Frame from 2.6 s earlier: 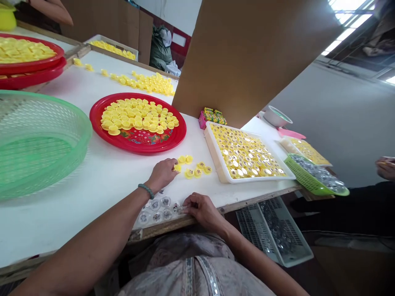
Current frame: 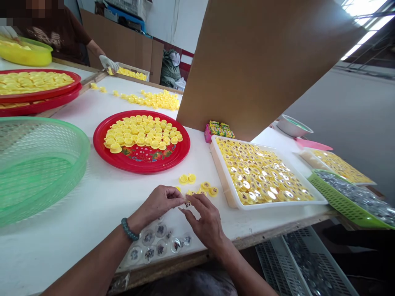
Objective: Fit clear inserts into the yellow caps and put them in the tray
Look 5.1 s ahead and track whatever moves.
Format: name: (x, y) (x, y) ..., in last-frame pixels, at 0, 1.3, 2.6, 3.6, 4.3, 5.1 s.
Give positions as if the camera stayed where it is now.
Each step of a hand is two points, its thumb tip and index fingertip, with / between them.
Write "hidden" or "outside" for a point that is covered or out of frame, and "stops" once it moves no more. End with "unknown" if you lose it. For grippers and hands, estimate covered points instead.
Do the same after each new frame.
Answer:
yellow cap: (178, 190) (187, 212) (189, 209) (195, 209) stops
yellow cap: (184, 179) (184, 179) (184, 179) (175, 188) (177, 195) hidden
clear printed insert: (187, 202) (188, 208) (189, 205) (197, 206) stops
clear printed insert: hidden hidden hidden hidden (180, 221) (187, 199)
left hand: (186, 198)/(183, 201) (183, 209)/(190, 204) (186, 209)/(186, 202) (175, 192)/(179, 186) (177, 199)/(180, 190) (188, 198)/(185, 197)
right hand: (187, 209)/(184, 197) (190, 216)/(187, 205) (194, 214)/(192, 214) (174, 226)/(165, 228) (183, 229)/(179, 230) (189, 200)/(187, 204)

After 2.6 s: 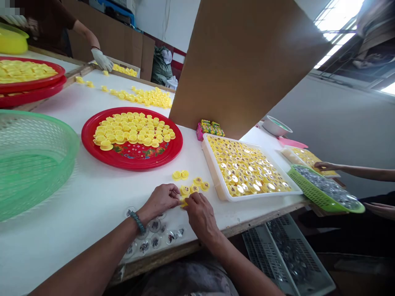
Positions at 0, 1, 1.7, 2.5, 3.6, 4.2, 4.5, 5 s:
yellow cap: (177, 175) (168, 185) (172, 191) hidden hidden hidden hidden (170, 195)
clear printed insert: hidden hidden (175, 214) (182, 193) (180, 195) (183, 193) (184, 195) (181, 184)
left hand: (181, 203)/(181, 196) (170, 187)/(173, 182) (172, 193)/(175, 186) (182, 192)/(180, 191) (182, 195)/(181, 194) (184, 194)/(183, 194) (186, 195)/(184, 196) (179, 180)/(175, 183)
right hand: (188, 207)/(186, 208) (169, 219)/(161, 222) (178, 222)/(174, 223) (184, 194)/(182, 198) (181, 200)/(178, 192) (186, 193)/(188, 194) (187, 194)/(185, 197) (176, 185)/(174, 178)

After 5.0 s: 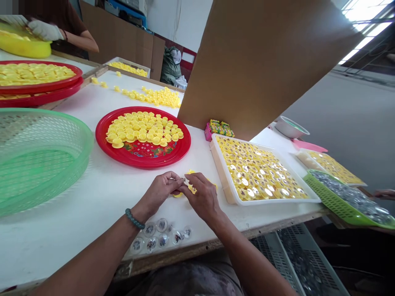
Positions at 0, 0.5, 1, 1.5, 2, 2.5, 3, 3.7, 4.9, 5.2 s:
yellow cap: (177, 194) (177, 190) (176, 193) (178, 194) (180, 192) (181, 194) (180, 196) (190, 201) stops
yellow cap: (191, 173) (191, 173) (191, 173) (191, 173) (191, 173) (191, 173) (191, 173) (187, 177) (182, 190) (180, 189)
clear printed insert: (188, 184) (192, 182) (189, 202) (194, 203) (181, 191) (181, 193) (180, 195) (190, 200) stops
left hand: (187, 180)/(182, 183) (183, 198)/(183, 182) (181, 201)/(173, 190) (178, 200)/(180, 193) (178, 193)/(180, 193) (174, 192)/(183, 191) (174, 189)/(180, 190) (176, 185)/(174, 170) (184, 180)/(184, 189) (185, 181)/(185, 186)
right hand: (183, 185)/(182, 177) (192, 187)/(189, 178) (192, 206)/(194, 199) (190, 208)/(191, 203) (183, 194)/(179, 190) (183, 197)/(180, 193) (183, 197)/(185, 199) (186, 173)/(186, 175) (196, 185)/(191, 185) (185, 190)/(181, 191)

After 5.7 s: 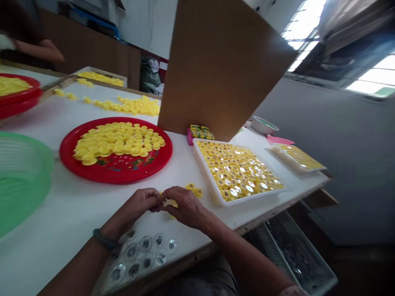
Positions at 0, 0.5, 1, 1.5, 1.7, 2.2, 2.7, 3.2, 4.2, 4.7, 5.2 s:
clear printed insert: (164, 201) (166, 190) (160, 194) (160, 194) (160, 193) (158, 196) (159, 196) (162, 197) hidden hidden hidden
left hand: (164, 200)/(162, 203) (152, 199)/(159, 187) (158, 198)/(161, 195) (157, 198)/(161, 196) (157, 198)/(160, 197) (157, 200)/(159, 198) (160, 197)/(158, 195) (164, 205)/(162, 196) unknown
right hand: (165, 207)/(161, 201) (167, 195)/(168, 187) (164, 197)/(163, 194) (160, 199)/(161, 195) (155, 201)/(165, 198) (157, 205)/(164, 199) (162, 201)/(159, 198) (183, 203)/(180, 196) (174, 221)/(174, 207) unknown

